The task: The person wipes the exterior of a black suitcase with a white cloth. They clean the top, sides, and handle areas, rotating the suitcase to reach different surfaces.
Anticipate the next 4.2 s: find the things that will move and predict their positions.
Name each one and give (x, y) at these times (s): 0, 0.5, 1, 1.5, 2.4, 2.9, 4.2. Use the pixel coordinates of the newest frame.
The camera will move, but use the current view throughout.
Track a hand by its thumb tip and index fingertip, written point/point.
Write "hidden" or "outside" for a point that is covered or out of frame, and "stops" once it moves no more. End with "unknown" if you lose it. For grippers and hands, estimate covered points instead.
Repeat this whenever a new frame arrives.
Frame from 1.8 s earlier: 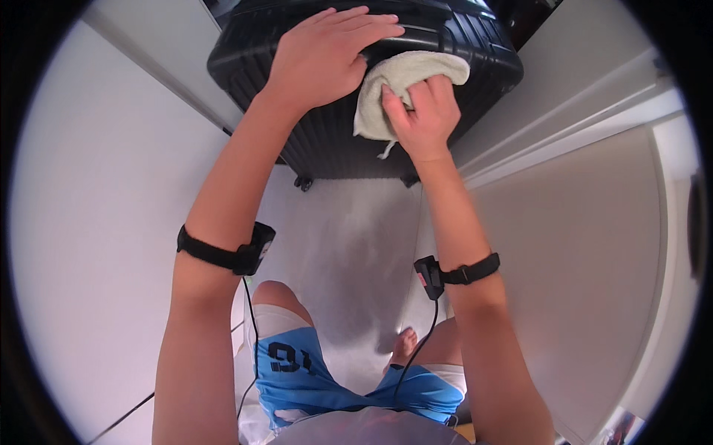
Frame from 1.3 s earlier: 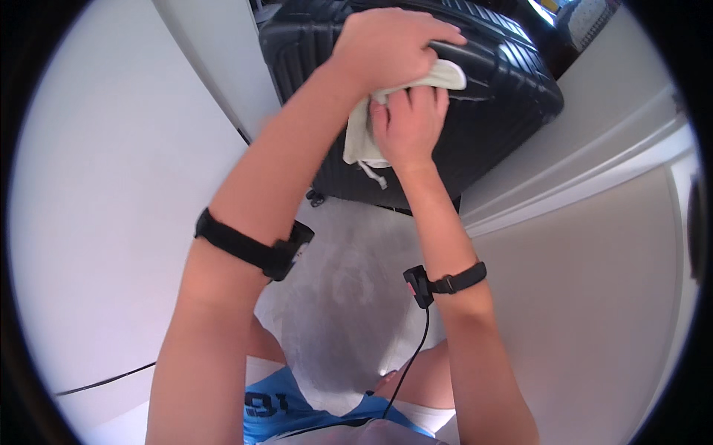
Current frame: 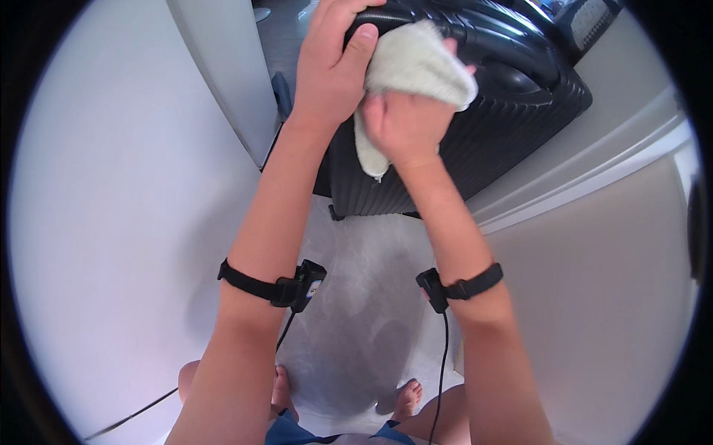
black hard-shell suitcase: (440, 111) (450, 109) (452, 108) (461, 124) (455, 105) (473, 105) (456, 110)
white cleaning cloth: (410, 80) (385, 159) (404, 128) (411, 148) (413, 146) (462, 39) (393, 115)
left hand: (366, 30)/(374, 3) (380, 68)/(347, 18) (374, 147)/(339, 104) (380, 156)/(330, 102) (388, 169)/(342, 110) (380, 174)/(340, 119) (381, 170)/(340, 117)
right hand: (366, 95)/(378, 53) (364, 163)/(382, 134) (378, 135)/(386, 111) (384, 156)/(392, 135) (378, 141)/(406, 111) (421, 50)/(434, 29) (381, 133)/(394, 109)

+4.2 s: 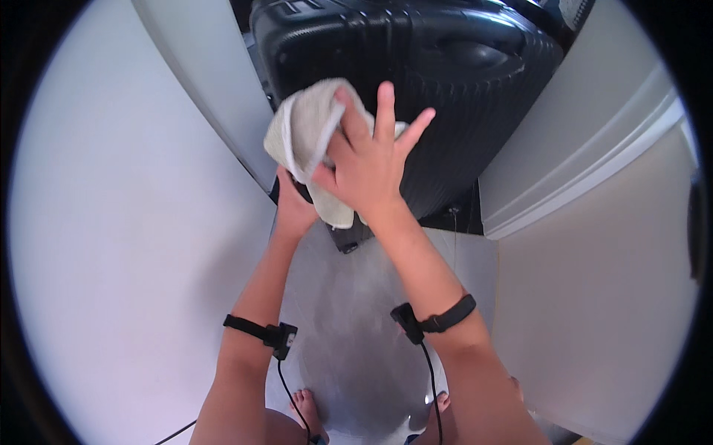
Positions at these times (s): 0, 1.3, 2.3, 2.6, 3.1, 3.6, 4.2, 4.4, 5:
black hard-shell suitcase: (407, 111) (377, 141) (367, 155) (363, 155) (378, 156) (379, 149) (344, 65) (337, 64) (353, 79)
white cleaning cloth: (317, 139) (386, 135) (414, 162) (378, 166) (417, 178) (448, 152) (498, 96) (433, 70) (478, 103)
left hand: (340, 197)/(289, 149) (350, 111)/(366, 72) (310, 128)/(329, 98) (308, 118)/(324, 98) (304, 117)/(313, 101) (319, 121)/(337, 91) (405, 45)/outside (395, 6)/outside (388, 16)/outside
right hand: (309, 163)/(315, 133) (392, 111)/(398, 92) (443, 136)/(429, 114) (378, 147)/(367, 128) (437, 148)/(435, 144) (457, 101)/(473, 80) (513, 43)/(533, 18) (416, 11)/outside (520, 14)/outside

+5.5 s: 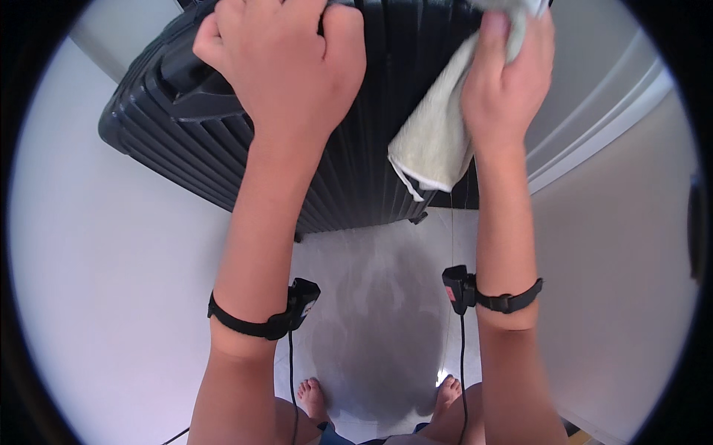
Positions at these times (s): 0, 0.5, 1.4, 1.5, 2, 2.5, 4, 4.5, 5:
black hard-shell suitcase: (323, 106) (322, 83) (348, 112) (354, 113) (351, 119) (321, 136) (318, 99) (354, 124) (386, 195)
white cleaning cloth: (448, 111) (405, 93) (451, 113) (447, 114) (421, 176) (426, 90) (450, 140) (462, 210) (443, 324)
left hand: (324, 16)/outside (315, 28)/outside (322, 24)/outside (326, 17)/outside (320, 18)/outside (341, 21)/outside (261, 141)/(256, 111) (282, 175)/(270, 142) (287, 204)/(257, 162)
right hand: (485, 27)/outside (419, 34)/outside (480, 21)/outside (453, 83)/(477, 51) (408, 173)/(422, 151) (402, 83)/(434, 47) (471, 112)/(483, 96) (473, 200)/(488, 182) (442, 329)/(485, 315)

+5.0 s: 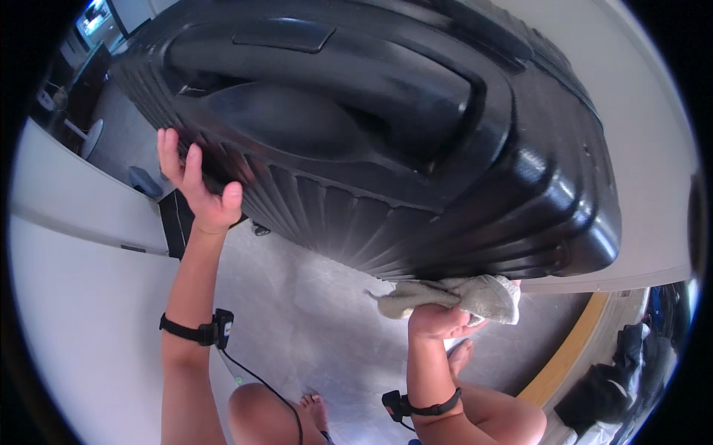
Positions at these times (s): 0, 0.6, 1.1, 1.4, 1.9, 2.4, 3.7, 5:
black hard-shell suitcase: (368, 145) (297, 162) (297, 162) (280, 131) (307, 138) (323, 150) (385, 127) (386, 118)
white cleaning cloth: (457, 297) (270, 237) (263, 193) (285, 192) (318, 197) (329, 162) (333, 208) (315, 193)
left hand: (239, 190)/(194, 142) (315, 279)/(316, 237) (271, 219)/(246, 210) (298, 217)/(274, 209) (326, 194)/(297, 162) (393, 168)/(356, 139) (342, 200)/(316, 188) (323, 186)/(313, 178)
right hand: (459, 303)/(501, 276) (272, 261)/(256, 231) (245, 244)/(217, 222) (278, 225)/(259, 185) (339, 199)/(301, 122) (354, 184)/(306, 128) (393, 205)/(363, 168) (409, 225)/(380, 186)

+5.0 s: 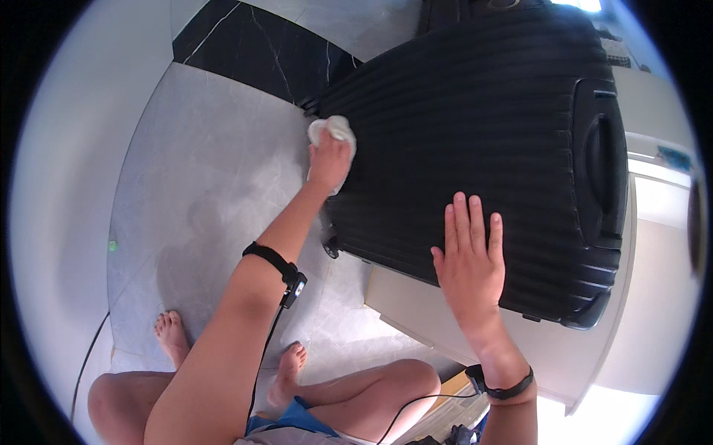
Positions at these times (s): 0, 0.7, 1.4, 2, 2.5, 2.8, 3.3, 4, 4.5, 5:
black hard-shell suitcase: (474, 167) (477, 199) (475, 185) (471, 190) (475, 187) (478, 191) (473, 191) (475, 193) (475, 185) (480, 152)
white cleaning cloth: (334, 147) (475, 166) (331, 166) (366, 186) (478, 190) (450, 190) (335, 202) (436, 232) (417, 205) (358, 175)
left hand: (348, 149)/(344, 134) (492, 219)/(500, 194) (338, 161)/(327, 143) (394, 203)/(387, 170) (497, 245)/(509, 228) (469, 243)/(484, 216) (347, 215)/(334, 186) (450, 274)/(462, 253) (427, 244)/(433, 225) (381, 197)/(376, 165)
right hand: (437, 248)/(451, 205) (439, 253)/(448, 220) (431, 250)/(449, 205) (449, 248)/(455, 201) (468, 272)/(477, 270) (466, 281)/(474, 279) (469, 278)/(472, 277) (478, 296)/(486, 304) (487, 278)/(491, 287) (572, 126)/(589, 99)

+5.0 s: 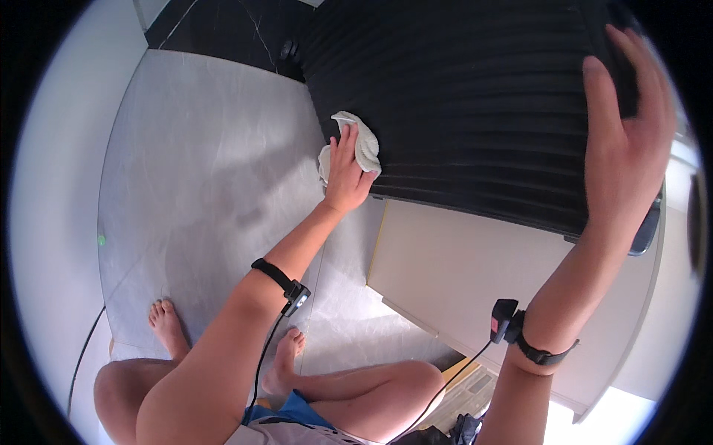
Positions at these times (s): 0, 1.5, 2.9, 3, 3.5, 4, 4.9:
black hard-shell suitcase: (485, 111) (481, 149) (480, 128) (478, 123) (483, 131) (500, 121) (486, 120)
white cleaning cloth: (351, 147) (383, 153) (445, 86) (454, 79) (333, 117) (533, 42) (427, 53)
left hand: (377, 169)/(370, 135) (418, 192)/(421, 166) (483, 124)/(494, 107) (501, 121)/(509, 104) (353, 99)/(339, 85) (617, 128)/(617, 85) (488, 102)/(485, 62)
right hand: (594, 79)/(609, 50) (444, 193)/(450, 138) (447, 201)/(485, 142) (444, 212)/(477, 153) (442, 224)/(467, 168) (442, 242)/(457, 192) (442, 251)/(456, 201)

